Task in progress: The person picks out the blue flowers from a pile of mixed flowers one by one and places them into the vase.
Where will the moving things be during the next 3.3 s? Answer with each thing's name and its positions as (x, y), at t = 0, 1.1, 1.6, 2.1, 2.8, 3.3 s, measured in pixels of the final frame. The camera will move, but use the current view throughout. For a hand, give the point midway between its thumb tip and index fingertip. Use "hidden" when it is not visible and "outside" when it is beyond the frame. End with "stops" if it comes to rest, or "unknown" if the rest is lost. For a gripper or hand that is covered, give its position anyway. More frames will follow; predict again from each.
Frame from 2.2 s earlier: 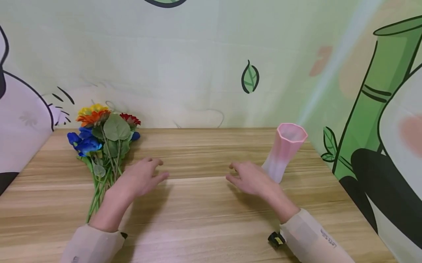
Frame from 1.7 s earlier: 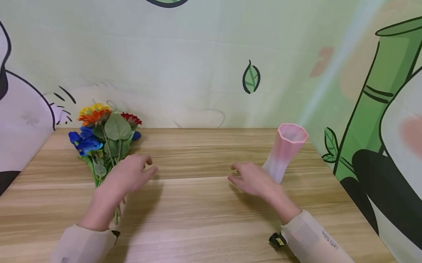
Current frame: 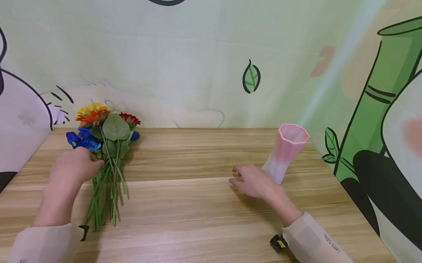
blue rose: (88, 144) (88, 144) hidden hidden (93, 135) (100, 133)
orange gerbera: (94, 120) (94, 120) (94, 120) (109, 119) (137, 119) (178, 139)
red gerbera: (129, 121) (129, 121) (129, 121) (137, 123) (147, 127) (154, 136)

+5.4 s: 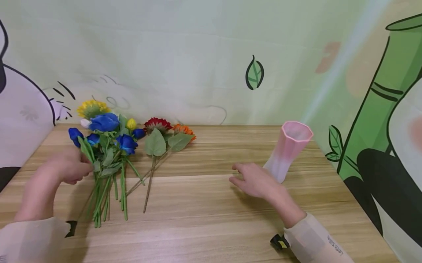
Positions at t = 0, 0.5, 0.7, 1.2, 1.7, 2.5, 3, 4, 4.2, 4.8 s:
blue rose: (126, 146) (126, 146) (126, 146) (119, 138) (97, 126) (118, 115) (145, 118) (184, 123) (188, 124) (198, 123)
right hand: (227, 170) (227, 170) (227, 170) (226, 171) (227, 170) (226, 169) (224, 166) (209, 167) (203, 167) (195, 164)

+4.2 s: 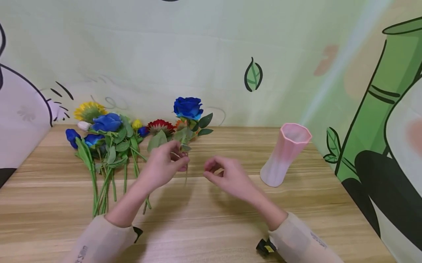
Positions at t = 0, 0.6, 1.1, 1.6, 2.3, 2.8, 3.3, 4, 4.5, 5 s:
blue rose: (187, 125) (197, 125) (199, 126) (198, 127) (200, 128) (205, 126) (202, 132) (198, 143) (195, 146) (200, 145)
left hand: (188, 155) (197, 153) (198, 151) (199, 153) (200, 156) (191, 155) (177, 158) (169, 159) (167, 160) (166, 161)
right hand: (203, 169) (194, 165) (197, 167) (198, 162) (201, 162) (212, 157) (219, 156) (225, 149) (227, 143) (236, 134)

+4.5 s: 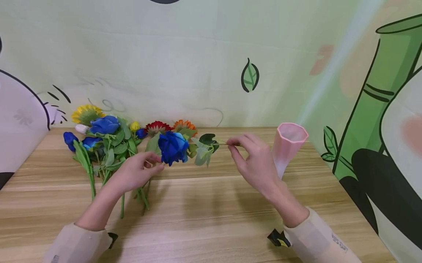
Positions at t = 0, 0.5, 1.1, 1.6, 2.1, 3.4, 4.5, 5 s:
blue rose: (193, 147) (198, 145) (212, 128) (233, 113) (257, 96) (264, 104) (265, 103) (277, 107)
right hand: (225, 144) (233, 134) (247, 127) (260, 122) (268, 122) (273, 128) (268, 117) (275, 123)

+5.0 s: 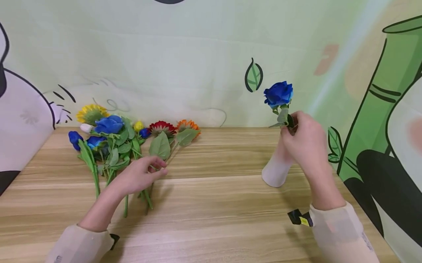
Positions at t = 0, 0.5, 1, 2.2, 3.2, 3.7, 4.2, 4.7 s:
blue rose: (281, 107) (282, 115) (283, 122) (289, 121) (296, 123) (299, 126) stops
right hand: (279, 123) (275, 115) (275, 117) (282, 116) (288, 116) (267, 118) (233, 142) (227, 162)

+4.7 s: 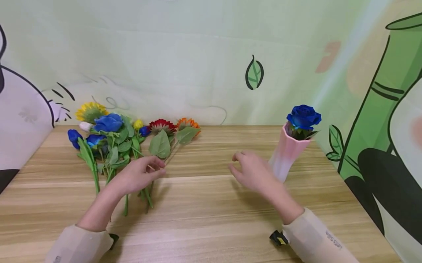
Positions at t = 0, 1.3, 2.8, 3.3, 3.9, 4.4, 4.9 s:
blue tulip: (84, 150) (84, 150) hidden hidden (87, 139) (103, 131) (118, 126)
left hand: (167, 166) (126, 148) unknown

